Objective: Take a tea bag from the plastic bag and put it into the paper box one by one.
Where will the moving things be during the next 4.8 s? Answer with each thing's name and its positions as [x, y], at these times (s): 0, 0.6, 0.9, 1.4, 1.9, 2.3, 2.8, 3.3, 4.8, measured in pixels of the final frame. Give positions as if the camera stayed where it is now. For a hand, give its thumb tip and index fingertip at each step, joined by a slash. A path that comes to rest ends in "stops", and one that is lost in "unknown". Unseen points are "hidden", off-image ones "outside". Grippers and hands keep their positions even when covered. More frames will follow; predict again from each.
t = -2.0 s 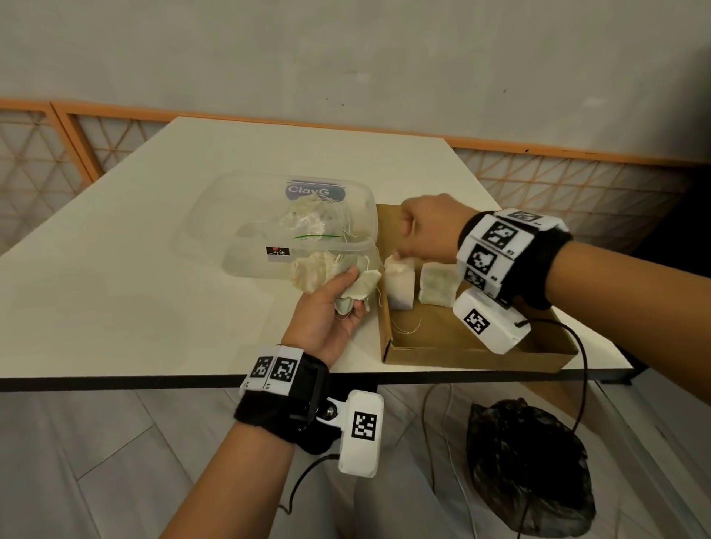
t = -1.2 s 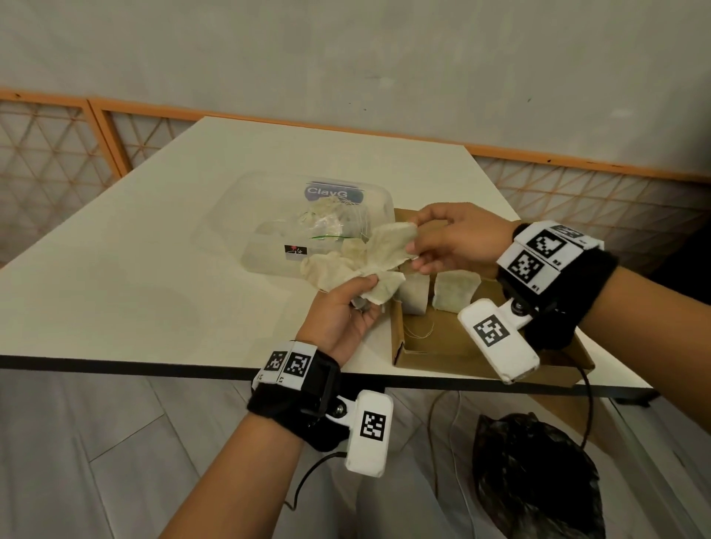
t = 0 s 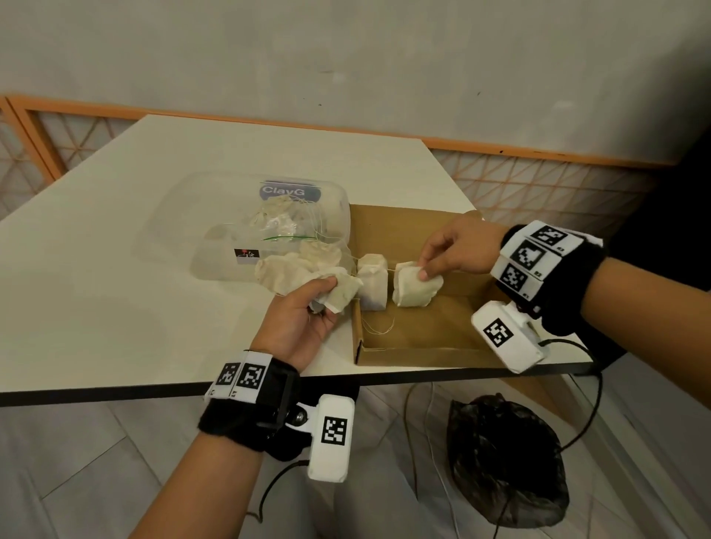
bunch of white tea bags: [308, 276] [305, 276] [306, 276] [305, 274] [304, 275] [291, 278] stops
white tea bag: [417, 287] [417, 288] [416, 299] [410, 283] [406, 283] [402, 284] [402, 284] [402, 284] hidden
white tea bag: hidden hidden hidden hidden [338, 284] [370, 274] [428, 296] [423, 292] [407, 285]
left hand: [332, 277]/[337, 265] [332, 277]/[334, 268] [333, 278]/[336, 271] [332, 279]/[337, 270] [325, 261]/[338, 254] [316, 263]/[320, 257] [318, 264]/[318, 260] stops
right hand: [416, 276]/[416, 268] [413, 275]/[417, 265] [411, 284]/[415, 272] [406, 269]/[414, 254] [338, 296]/[338, 255] [365, 284]/[359, 274] [419, 297]/[420, 295] [431, 271]/[448, 259] [412, 300]/[427, 310]

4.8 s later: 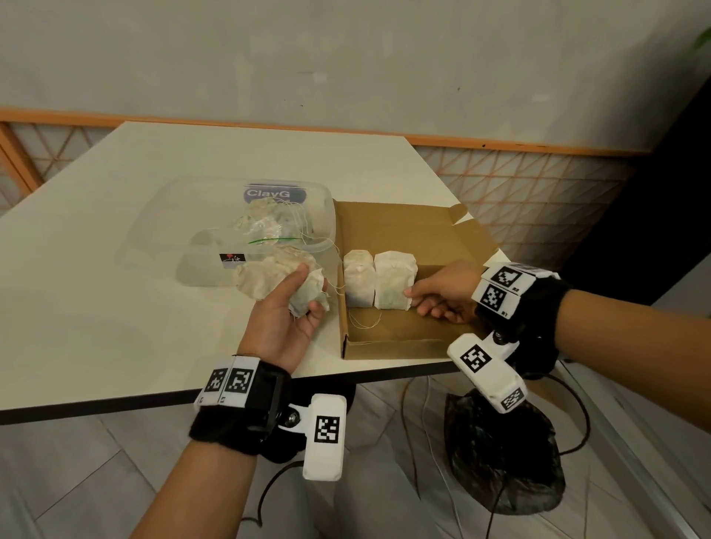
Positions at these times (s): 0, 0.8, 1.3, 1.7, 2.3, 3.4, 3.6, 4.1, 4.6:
bunch of white tea bags: [280, 279] [342, 242] [365, 243] [389, 259] [394, 263] [388, 258] [383, 254] [321, 241] [322, 246]
white tea bag: hidden [380, 221] [442, 262] [433, 276] [433, 278] [420, 286] [429, 292] [430, 286] [441, 271]
left hand: [309, 267]/[309, 264] [373, 236]/[376, 232] [395, 246]/[398, 244] [424, 273]/[422, 268] [424, 284]/[418, 270] [421, 271]/[418, 270] [418, 264]/[415, 265] [350, 233]/[353, 236] [350, 239]/[354, 244]
right hand: [400, 296]/[415, 305] [382, 239]/[386, 238] [451, 252]/[451, 253] [436, 266]/[440, 270] [431, 265]/[435, 267] [428, 268]/[423, 258] [422, 268]/[416, 265] [438, 272]/[434, 269] [444, 261]/[445, 263]

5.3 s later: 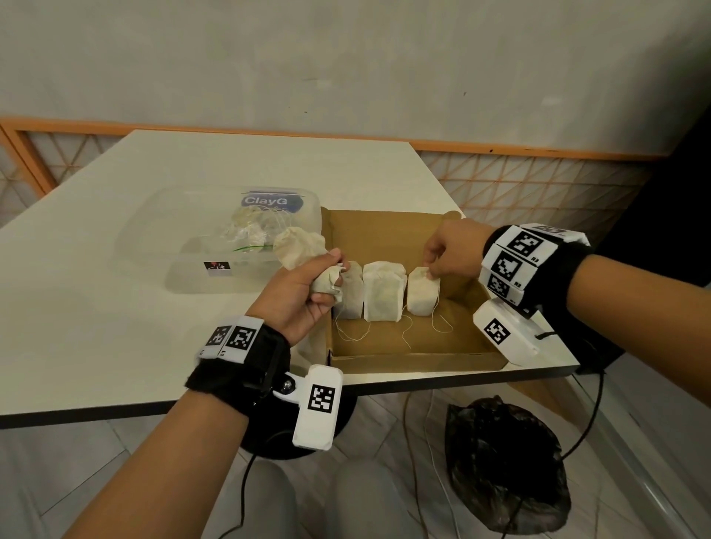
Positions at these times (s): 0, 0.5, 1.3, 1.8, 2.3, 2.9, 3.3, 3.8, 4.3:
bunch of white tea bags: [308, 258] [357, 257] [371, 274] [367, 250] [365, 271] [364, 250] [350, 245] [351, 245] [359, 248]
white tea bag: hidden [351, 236] [396, 238] [413, 236] [395, 250] [419, 247] [468, 272] [443, 284] [439, 276]
left hand: [339, 252]/[340, 257] [387, 265]/[387, 259] [383, 252]/[387, 258] [377, 254]/[373, 253] [372, 245]/[378, 252] [360, 238]/[356, 255] [346, 235]/[348, 246] [348, 236]/[347, 246] [356, 240]/[345, 246]
right hand: [425, 268]/[422, 263] [356, 252]/[357, 225] [396, 236]/[401, 224] [411, 227]/[412, 216] [388, 244]/[384, 218] [405, 220]/[409, 228] [446, 253]/[447, 242] [456, 263]/[435, 259] [436, 257]/[437, 250]

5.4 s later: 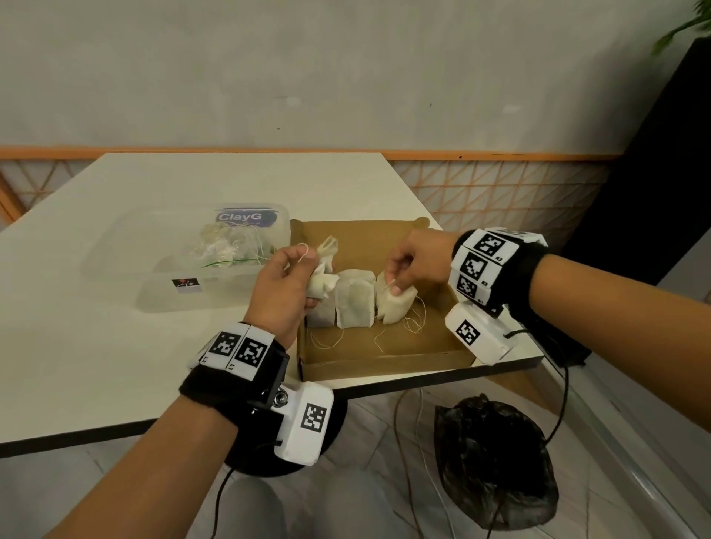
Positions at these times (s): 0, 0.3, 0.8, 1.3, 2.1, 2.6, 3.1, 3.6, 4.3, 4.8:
bunch of white tea bags: [323, 270] [323, 272] [323, 274] [338, 277] [351, 306] [353, 308] [350, 307] [348, 301] [333, 285] [345, 296]
white tea bag: hidden hidden hidden [346, 248] [365, 267] [352, 260] [352, 261] [353, 256] [342, 246] [342, 257]
left hand: [314, 249]/[314, 253] [314, 251]/[312, 254] [314, 251]/[314, 255] [333, 251]/[338, 252] [362, 276]/[361, 287] [369, 277]/[372, 281] [361, 270]/[363, 274] [360, 264]/[368, 278] [326, 241]/[354, 256] [353, 264]/[364, 273]
right hand: [388, 292]/[386, 283] [385, 288]/[385, 283] [391, 265]/[392, 258] [381, 267]/[379, 254] [368, 246]/[364, 241] [357, 239]/[357, 237] [347, 250]/[350, 240] [345, 253]/[345, 235] [357, 216]/[350, 216] [337, 227]/[346, 213]

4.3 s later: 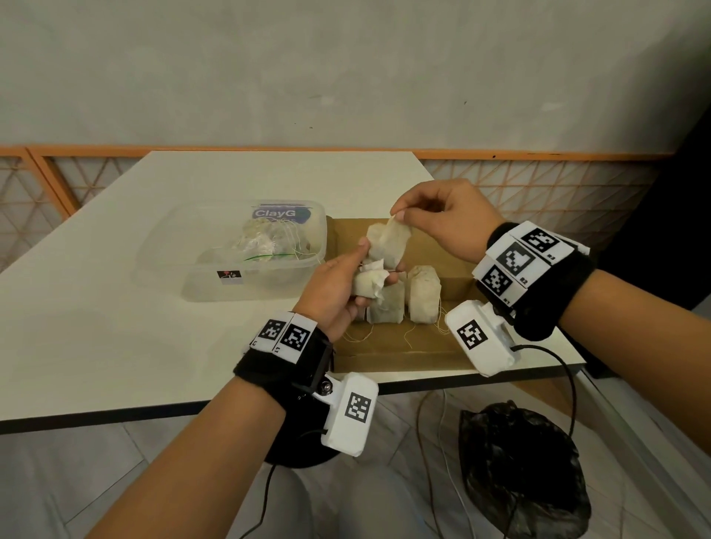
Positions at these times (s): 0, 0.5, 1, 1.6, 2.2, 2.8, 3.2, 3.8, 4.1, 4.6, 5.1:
bunch of white tea bags: [370, 281] [381, 293] [382, 295] [372, 285] [371, 284] [390, 290] [392, 276] [375, 265] [373, 268] [388, 261] hidden
white tea bag: [388, 242] [387, 254] [399, 251] [437, 329] [420, 309] stops
white tea bag: hidden hidden hidden hidden hidden hidden [422, 263] [419, 269] [422, 268] [388, 299] [405, 285]
left hand: [364, 238]/[392, 254] [390, 261]/[401, 271] [387, 251]/[401, 271] [366, 246]/[378, 253] [359, 243]/[377, 252] [377, 252]/[380, 247] [387, 255]/[390, 252] [372, 273]/[380, 255] [384, 267]/[386, 263] [396, 264]/[395, 270] [404, 286]/[404, 271]
right hand: [396, 214]/[390, 214] [376, 225]/[384, 211] [398, 235]/[394, 231] [433, 314]/[422, 311] [384, 262]/[396, 248] [368, 306]/[368, 282] [414, 268]/[404, 267] [411, 276]/[420, 260] [425, 266]/[428, 264] [393, 291]/[391, 276] [405, 276]/[417, 250]

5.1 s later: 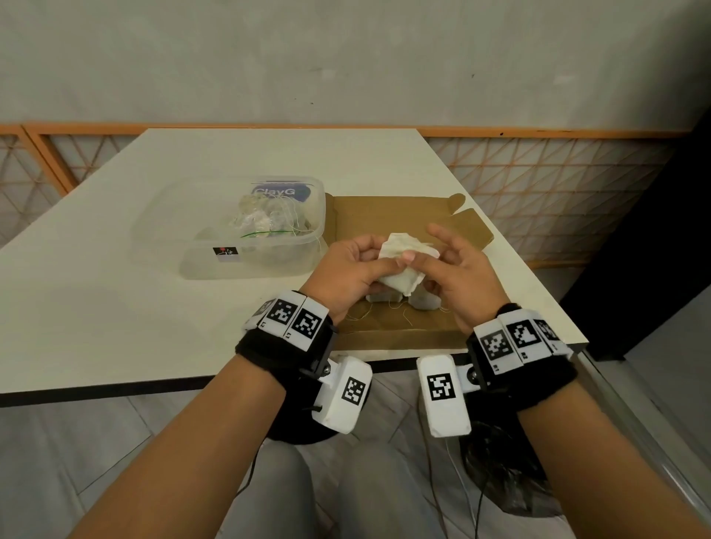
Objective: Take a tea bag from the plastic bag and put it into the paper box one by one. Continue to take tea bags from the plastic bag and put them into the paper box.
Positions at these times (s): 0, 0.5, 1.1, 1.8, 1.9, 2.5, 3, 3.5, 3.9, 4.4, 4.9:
white tea bag: [404, 262] [418, 235] [468, 274] [458, 269] stops
clear plastic bag of tea bags: [271, 217] [271, 217] [271, 217] [271, 217] [271, 217] [271, 217] [271, 217] [246, 223] [218, 199] [190, 181] [201, 182]
left hand: [403, 264]/[404, 247] [335, 251]/[326, 226] [332, 280]/[328, 245] [333, 283]/[332, 246] [333, 282]/[332, 246] [329, 273]/[332, 247] [214, 188]/[214, 180] [246, 212]/[234, 221] [193, 197]/[186, 200] [159, 185]/[149, 181] [169, 180]/[169, 181]
right hand: [405, 253]/[419, 227] [421, 225]/[419, 217] [475, 264]/[474, 256] [456, 255]/[455, 246] [460, 251]/[457, 239] [437, 237]/[426, 239] [240, 188]/[255, 180] [253, 238]/[252, 236] [288, 195]/[288, 204] [291, 240]/[260, 210] [279, 238]/[276, 233]

